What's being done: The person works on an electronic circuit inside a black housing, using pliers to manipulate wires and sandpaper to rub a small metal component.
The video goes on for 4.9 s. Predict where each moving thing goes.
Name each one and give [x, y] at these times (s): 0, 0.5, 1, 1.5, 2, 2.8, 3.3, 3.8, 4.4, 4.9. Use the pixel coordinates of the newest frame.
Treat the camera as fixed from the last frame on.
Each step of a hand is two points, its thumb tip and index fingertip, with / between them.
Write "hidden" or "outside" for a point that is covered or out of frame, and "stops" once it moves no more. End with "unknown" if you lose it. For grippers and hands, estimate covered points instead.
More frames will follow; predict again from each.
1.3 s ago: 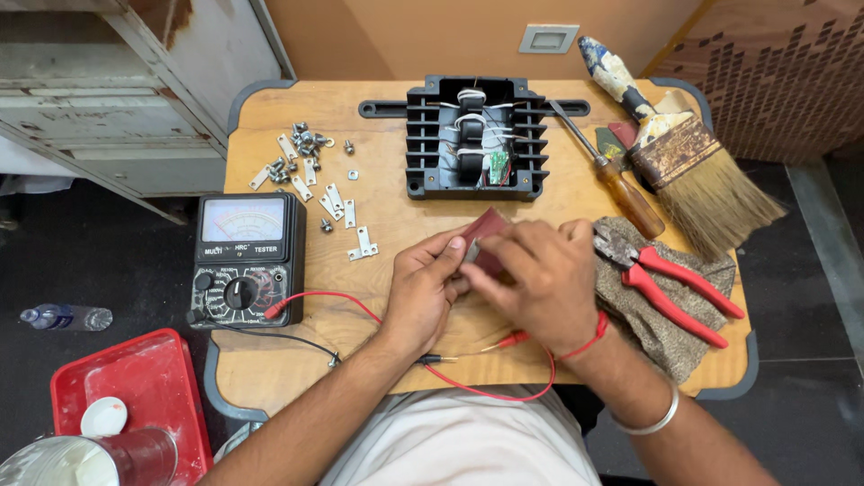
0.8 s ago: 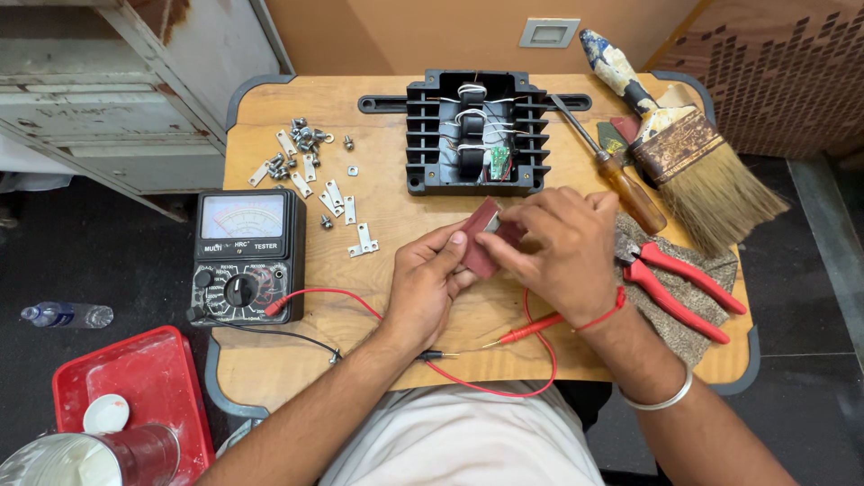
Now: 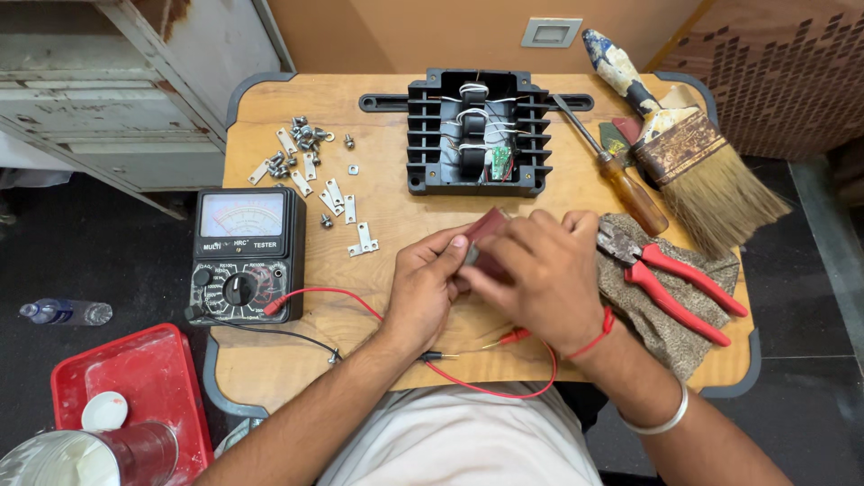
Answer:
dark red sandpaper piece: [486, 236] [486, 241] [486, 236] [484, 241] [490, 236] [488, 242] [490, 240] [491, 235] [495, 245] [472, 226]
small flat metal strip: [471, 254] [494, 228] [471, 258] [494, 227] [479, 250] [489, 236] [475, 260] [477, 253] [514, 239] [518, 238]
left hand: [460, 238]/[485, 226] [458, 242]/[483, 230] [459, 239]/[483, 226] [459, 240]/[483, 227] [464, 239]/[486, 229] [464, 240]/[489, 229] [462, 241]/[486, 234] [461, 242]/[484, 231] [465, 240]/[489, 228] [479, 268]/[456, 199]
right hand: [470, 263]/[490, 243] [478, 249]/[503, 230] [471, 265]/[492, 247] [478, 247]/[505, 229] [474, 265]/[495, 241] [480, 259]/[501, 243] [471, 271]/[492, 248] [474, 274]/[489, 251] [537, 238]/[526, 243] [542, 235]/[532, 239]

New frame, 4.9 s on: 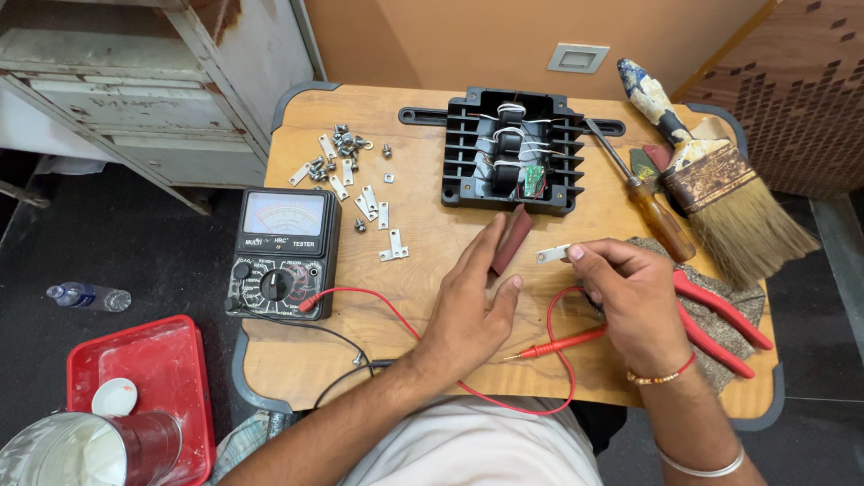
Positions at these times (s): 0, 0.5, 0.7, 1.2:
dark red sandpaper piece: [512, 239] [484, 244] [486, 259] [485, 260]
small flat metal strip: [552, 254] [526, 258] [508, 263] [492, 266]
left hand: [515, 280]/[498, 212] [483, 285]/[482, 235] [475, 280]/[479, 250] [492, 295]/[478, 252]
right hand: [577, 253]/[566, 256] [547, 257]/[540, 257] [523, 257]/[526, 258] [503, 274]/[507, 262]

